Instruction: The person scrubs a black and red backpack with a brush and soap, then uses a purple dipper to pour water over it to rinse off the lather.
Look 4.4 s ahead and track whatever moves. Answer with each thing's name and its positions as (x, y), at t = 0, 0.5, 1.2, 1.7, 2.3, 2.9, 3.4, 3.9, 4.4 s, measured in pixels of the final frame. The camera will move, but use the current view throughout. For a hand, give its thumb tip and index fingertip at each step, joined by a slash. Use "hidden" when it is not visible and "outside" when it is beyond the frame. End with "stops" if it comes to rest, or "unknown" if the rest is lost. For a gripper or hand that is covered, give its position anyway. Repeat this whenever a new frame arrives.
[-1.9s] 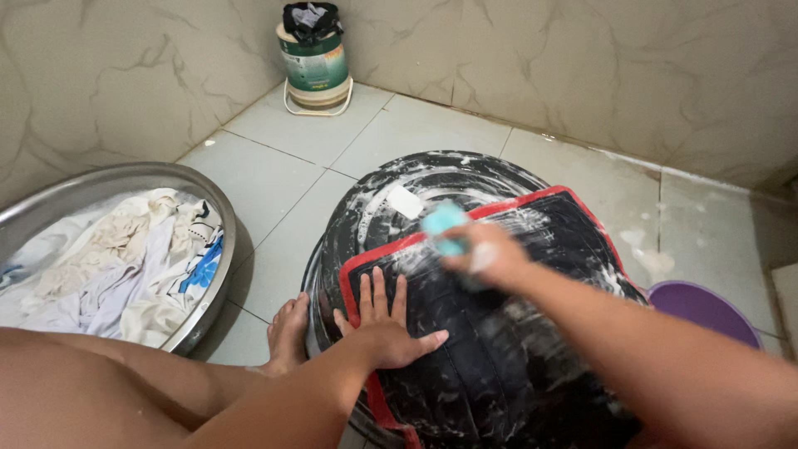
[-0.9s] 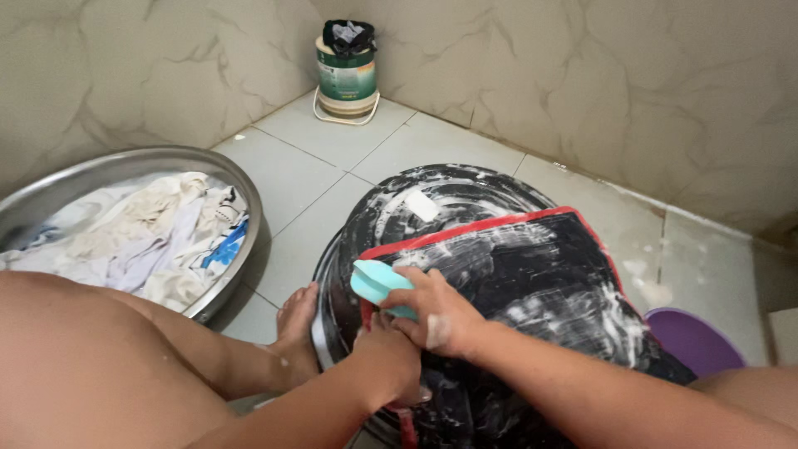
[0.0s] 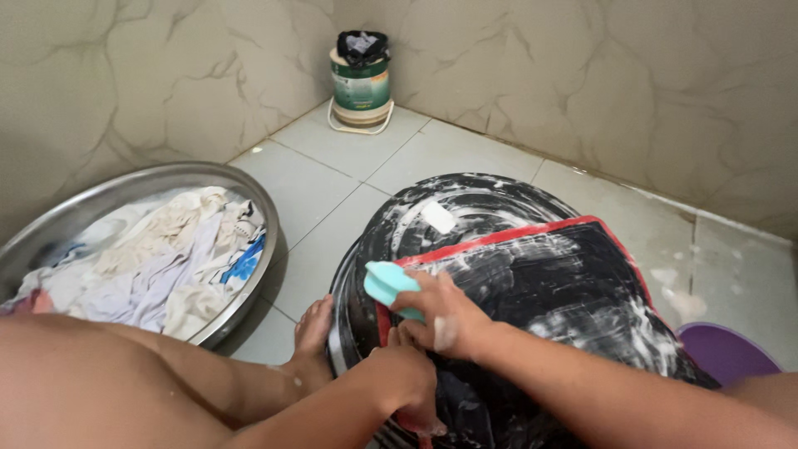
turquoise scrub brush: (393, 287) (490, 262) (480, 303) (484, 271) (476, 261) (474, 255) (476, 268) (566, 282) (640, 281)
black and red fabric backpack: (530, 343) (513, 351) (529, 364) (534, 342) (534, 339) (534, 337) (532, 344) (522, 343) (520, 340)
left hand: (438, 440)/(417, 364) (460, 359)/(436, 317) (466, 386)/(421, 274) (494, 365)/(428, 272) unknown
right hand: (418, 321)/(401, 302) (490, 303)/(487, 276) (488, 354)/(479, 323) (494, 313)/(487, 287) (490, 295)/(483, 272) (483, 294)/(472, 271) (476, 321)/(471, 292) (546, 332)/(550, 304) (617, 313)/(623, 284)

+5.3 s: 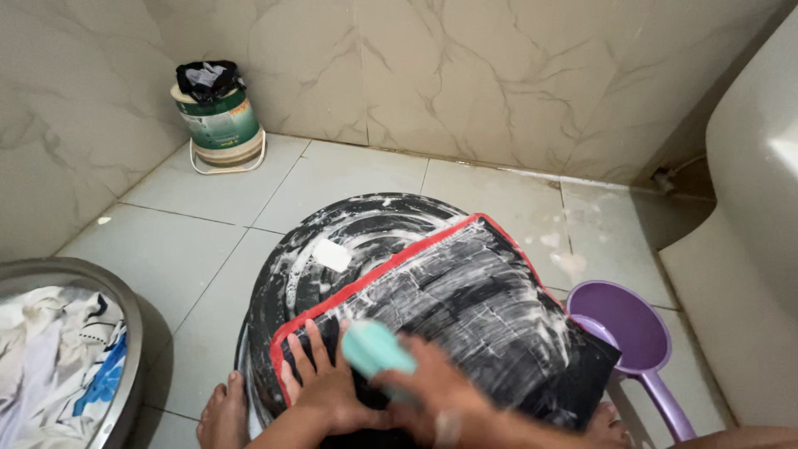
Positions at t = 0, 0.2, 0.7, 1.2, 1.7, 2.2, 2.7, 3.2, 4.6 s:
turquoise scrub brush: (377, 354) (500, 255) (439, 273) (373, 313) (365, 311) (449, 244) (505, 237) (483, 275) (468, 295)
right hand: (400, 410)/(379, 383) (491, 286)/(487, 260) (443, 318)/(433, 296) (400, 359)/(378, 348) (381, 360)/(362, 329) (450, 282)/(442, 260) (490, 270)/(488, 242) (478, 313)/(473, 286) (465, 356)/(458, 313)

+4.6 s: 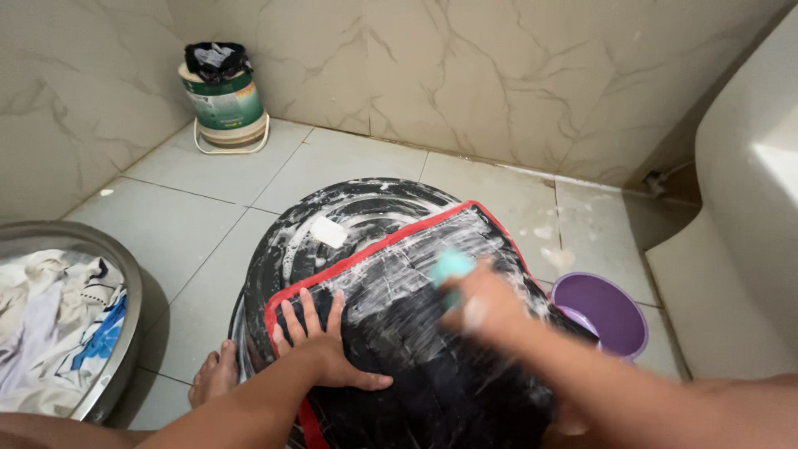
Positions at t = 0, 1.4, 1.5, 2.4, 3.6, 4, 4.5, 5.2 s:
turquoise scrub brush: (454, 273) (385, 284) (446, 249) (353, 293) (371, 268) (446, 213) (479, 221) (539, 262)
black and red fabric backpack: (424, 334) (423, 333) (417, 332) (440, 326) (427, 324) (422, 321) (423, 322) (420, 328)
left hand: (386, 390)/(332, 293) (336, 349)/(266, 323) (330, 349)/(259, 327) (293, 313)/(307, 328) (388, 357)/(329, 293) (386, 356)/(329, 294) (385, 357)/(328, 293) (386, 356)/(327, 286)
right hand: (448, 330)/(444, 290) (399, 333)/(384, 302) (444, 289)/(437, 259) (369, 346)/(346, 312) (387, 319)/(369, 288) (441, 249)/(436, 219) (473, 257)/(467, 229) (519, 288)/(528, 267)

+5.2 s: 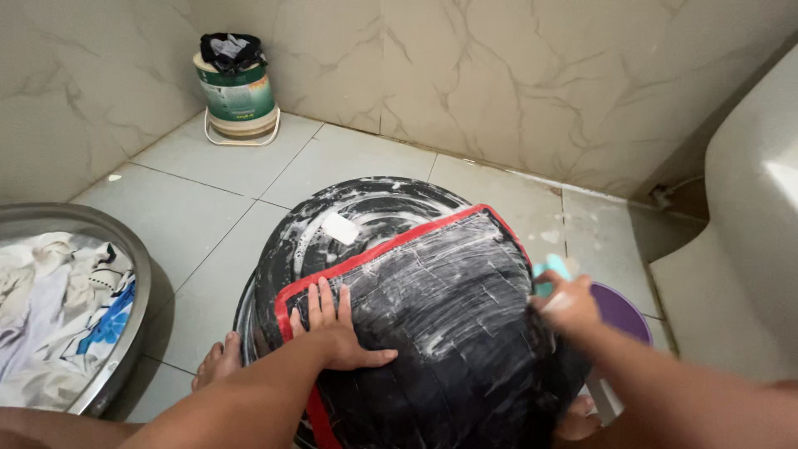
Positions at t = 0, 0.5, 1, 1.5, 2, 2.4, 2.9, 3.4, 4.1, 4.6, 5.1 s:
turquoise scrub brush: (550, 276) (521, 260) (557, 314) (595, 263) (518, 75) (466, 275) (466, 265) (410, 299) (464, 289) (463, 296) (447, 282)
black and red fabric backpack: (430, 334) (434, 334) (444, 334) (442, 335) (398, 296) (388, 321) (389, 324) (393, 321) (422, 316) (415, 312) (415, 315)
white soap bar: (339, 228) (339, 228) (339, 228) (339, 228) hidden hidden hidden hidden (346, 234) (343, 245) (334, 194)
left hand: (395, 360)/(340, 286) (407, 327)/(357, 269) (404, 290)/(372, 270) (388, 242)/(377, 252) (260, 282)/(250, 296) (257, 345)/(245, 349) (389, 386)/(352, 299) (306, 298)/(234, 296) (349, 246)/(339, 223) (348, 260)/(332, 224) (329, 184)/(330, 188)
right hand: (529, 301)/(539, 279) (511, 296)/(529, 291) (551, 320)/(555, 321) (602, 244)/(578, 252) (500, 96)/(503, 103) (456, 295)/(490, 272) (463, 308)/(453, 269) (414, 344)/(407, 280) (449, 291)/(487, 248) (447, 304)/(488, 255) (422, 279)/(469, 252)

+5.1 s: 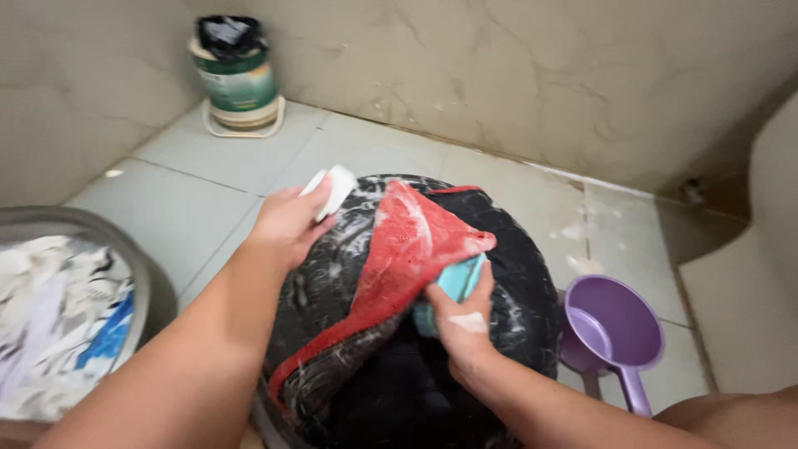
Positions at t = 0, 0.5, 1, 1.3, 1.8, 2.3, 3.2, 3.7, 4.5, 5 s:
turquoise scrub brush: (453, 288) (472, 284) (469, 296) stops
black and red fabric backpack: (418, 322) (388, 324) (403, 329) (391, 324) (398, 321) (395, 314) (424, 301) stops
white soap bar: (332, 191) (392, 290) stops
purple plastic dipper: (611, 323) (611, 323) (611, 323) (592, 313) (598, 331) (600, 171) outside outside hidden hidden
left hand: (326, 181)/(326, 184) (398, 298)/(348, 277) (419, 356)/(376, 290) (448, 422)/(383, 315) (446, 432)/(393, 316) (450, 419)/(406, 307) (488, 180)/(434, 204) outside/(739, 83) outside unknown
right hand: (426, 286)/(477, 255) (460, 297)/(491, 249) (539, 291)/(568, 284) (593, 331)/(612, 341) (552, 352)/(552, 351) (535, 227)/(540, 227) (600, 40)/(603, 42) outside unknown

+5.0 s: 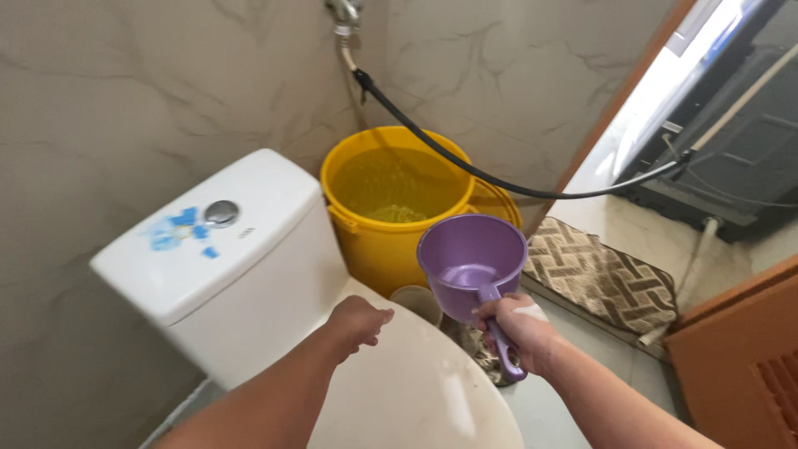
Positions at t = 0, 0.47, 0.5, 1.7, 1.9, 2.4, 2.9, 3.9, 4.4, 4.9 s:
purple plastic dipper: (471, 264) (542, 214) (543, 210) (509, 126) (505, 123) (597, 163) (573, 162) (423, 220) (409, 203) (479, 180)
left hand: (390, 314)/(377, 327) (458, 285)/(449, 299) (462, 283)/(453, 297) (474, 229)/(474, 247) (482, 227)/(485, 245) (546, 310)/(539, 328) (544, 300)/(541, 317) (427, 261)/(441, 267) (439, 251)/(436, 258) (430, 242)/(439, 225)
right hand: (484, 310)/(485, 312) (554, 254)/(558, 254) (556, 250)/(559, 250) (521, 166)/(520, 164) (514, 162)/(517, 156) (583, 197)/(584, 196) (562, 194)/(568, 195) (432, 227)/(443, 233) (431, 205)/(429, 209) (479, 177)/(468, 148)

